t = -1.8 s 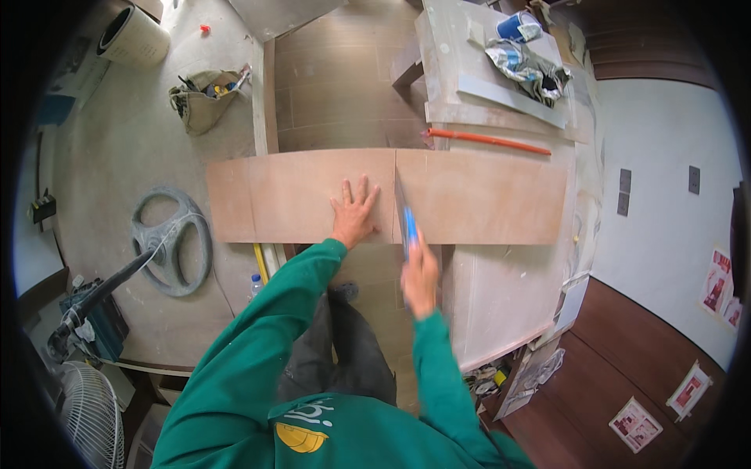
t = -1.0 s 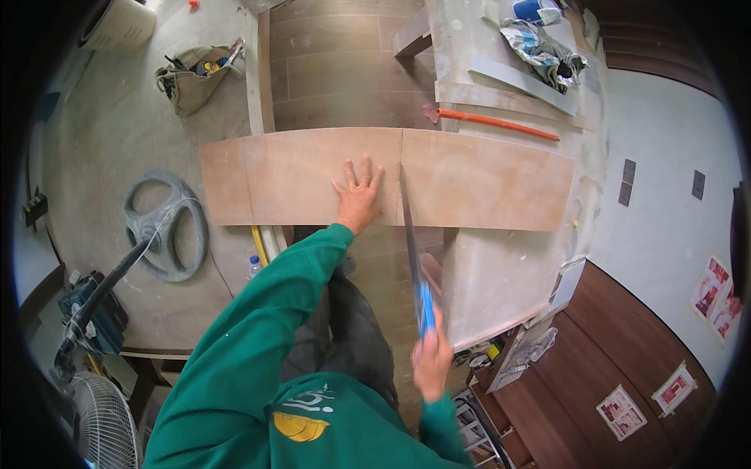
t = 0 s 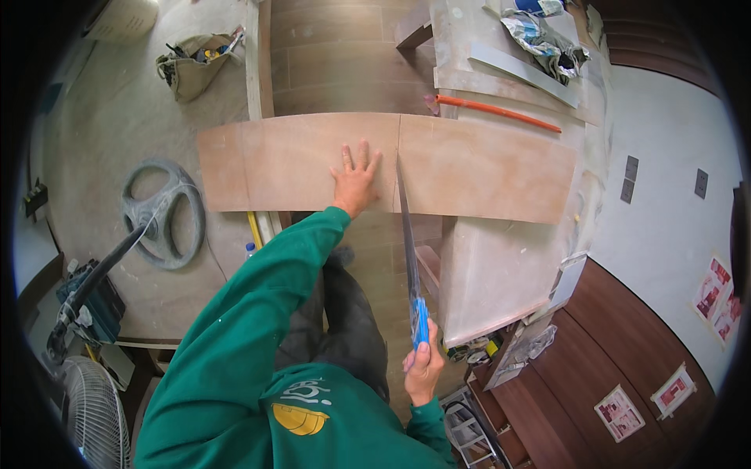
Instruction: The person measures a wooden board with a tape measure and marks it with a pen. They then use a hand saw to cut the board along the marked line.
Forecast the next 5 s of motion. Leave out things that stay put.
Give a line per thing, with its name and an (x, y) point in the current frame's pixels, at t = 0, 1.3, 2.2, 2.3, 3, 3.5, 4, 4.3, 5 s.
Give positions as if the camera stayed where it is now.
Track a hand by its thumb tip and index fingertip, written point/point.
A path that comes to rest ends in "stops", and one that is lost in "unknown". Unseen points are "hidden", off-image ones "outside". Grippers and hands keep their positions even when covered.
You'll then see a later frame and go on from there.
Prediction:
hand saw with blue handle: (417, 291) (405, 213) (411, 260) (413, 294) (409, 227) (410, 285) (411, 289) (412, 189) (412, 200)
right hand: (424, 337)/(425, 313) (412, 247)/(416, 227) (412, 301)/(416, 282) (416, 335)/(420, 317) (416, 262)/(417, 242) (418, 293)/(421, 271) (419, 312)/(423, 290) (414, 208)/(416, 193) (417, 222)/(419, 205)

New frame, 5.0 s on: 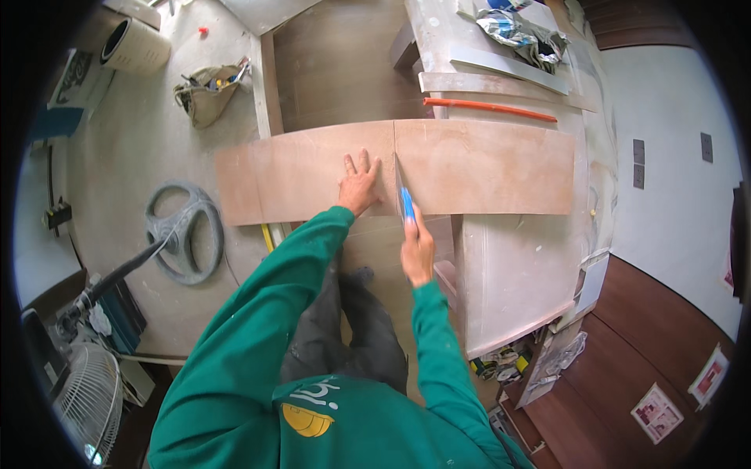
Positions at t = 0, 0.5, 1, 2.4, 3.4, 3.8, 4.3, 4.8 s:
hand saw with blue handle: (405, 199) (404, 199) (370, 329) (410, 278) (415, 295) (405, 194) (406, 205) (408, 212)
right hand: (412, 220)/(414, 204) (408, 220)/(413, 205) (379, 381)/(388, 357) (419, 323)/(426, 296) (422, 334)/(428, 311) (410, 207)/(419, 192) (411, 233)/(421, 214) (411, 238)/(416, 222)

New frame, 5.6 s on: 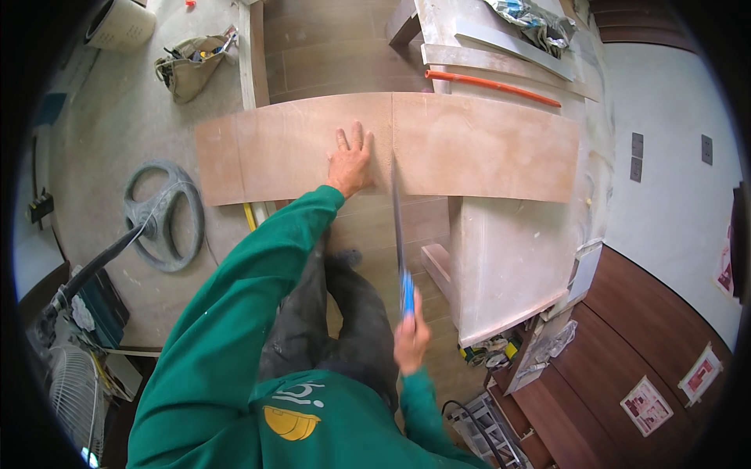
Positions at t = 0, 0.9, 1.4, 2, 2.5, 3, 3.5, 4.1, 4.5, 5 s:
hand saw with blue handle: (404, 269) (405, 298) (405, 294) (402, 243) (402, 262) (406, 270) (406, 275) (411, 308) (402, 221) (405, 236)
right hand: (409, 312)/(415, 288) (410, 344)/(418, 320) (409, 340)/(418, 316) (407, 272)/(415, 250) (407, 296)/(414, 271) (413, 305)/(419, 281) (412, 315)/(419, 290) (416, 352)/(423, 327) (408, 265)/(417, 241) (408, 267)/(413, 247)

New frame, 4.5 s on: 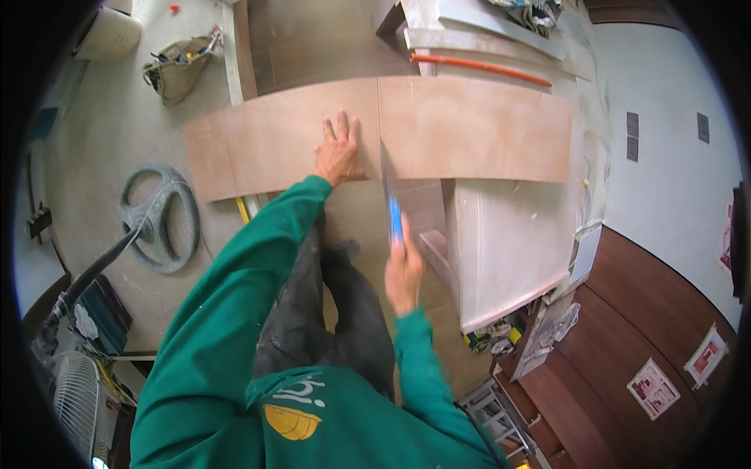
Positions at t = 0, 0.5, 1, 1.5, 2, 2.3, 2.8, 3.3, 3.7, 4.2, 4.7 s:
hand saw with blue handle: (393, 208) (397, 222) (394, 210) (394, 216) (395, 210) (403, 284) (405, 286) (409, 284) (394, 218) (390, 205) (410, 293)
left hand: (364, 176)/(355, 117) (364, 174)/(355, 117) (363, 175)/(354, 118) (365, 174)/(356, 116) (365, 165)/(355, 109) (362, 173)/(350, 116) (362, 176)/(350, 119) (359, 172)/(348, 118) (361, 166)/(348, 111) (360, 172)/(348, 110) (354, 118)/(325, 80)
right hand: (402, 251)/(410, 227) (402, 254)/(407, 233) (401, 248)/(406, 226) (401, 258)/(406, 238) (398, 244)/(405, 224) (410, 322)/(416, 296) (419, 330)/(421, 304) (423, 332)/(424, 311) (402, 252)/(406, 230) (396, 238)/(401, 219) (423, 350)/(428, 325)

